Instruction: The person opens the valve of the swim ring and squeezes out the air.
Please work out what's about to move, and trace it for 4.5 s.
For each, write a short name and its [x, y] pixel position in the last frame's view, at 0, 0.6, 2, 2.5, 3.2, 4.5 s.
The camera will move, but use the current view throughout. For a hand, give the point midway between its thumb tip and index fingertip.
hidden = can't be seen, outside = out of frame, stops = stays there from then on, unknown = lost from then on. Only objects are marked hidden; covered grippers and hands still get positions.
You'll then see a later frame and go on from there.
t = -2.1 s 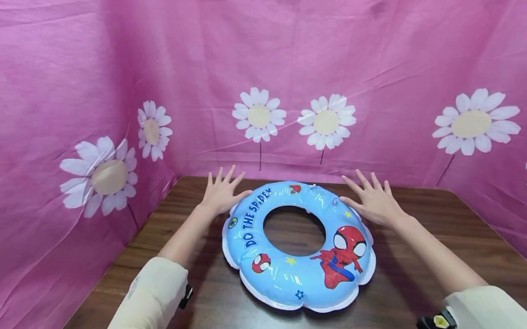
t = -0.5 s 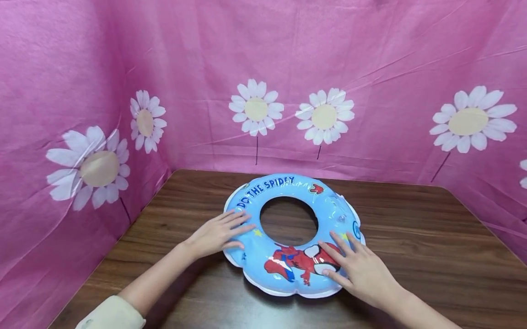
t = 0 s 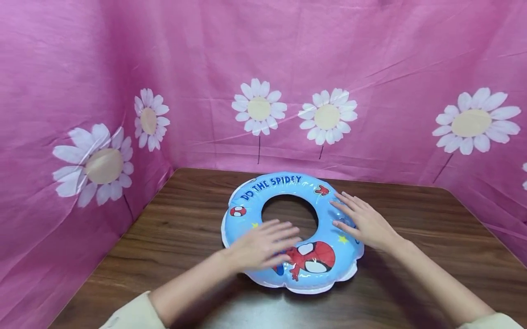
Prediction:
left hand: [300, 253] [282, 270] [295, 260] [297, 262] stops
right hand: [339, 217] [344, 235] [338, 242] [314, 235] [316, 246] [324, 252]

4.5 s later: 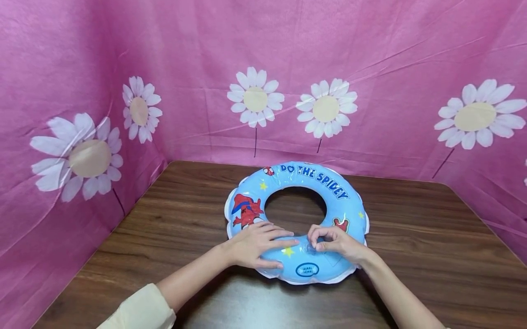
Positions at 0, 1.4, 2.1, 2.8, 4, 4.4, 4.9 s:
right hand: [320, 250] [329, 219] [325, 188] [325, 189] unknown

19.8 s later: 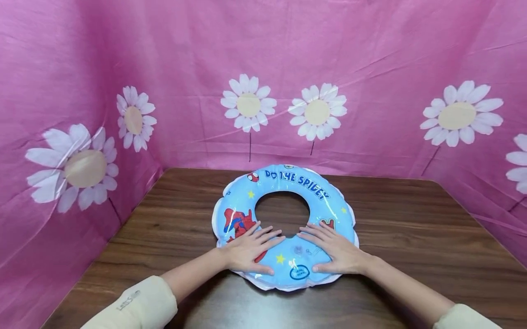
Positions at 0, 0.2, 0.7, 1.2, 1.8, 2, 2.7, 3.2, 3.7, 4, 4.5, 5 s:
right hand: [312, 254] [310, 254] [306, 257] [304, 256] [301, 255] [299, 253] [298, 251] [307, 255] [319, 254] [323, 230] [316, 227] [319, 218]

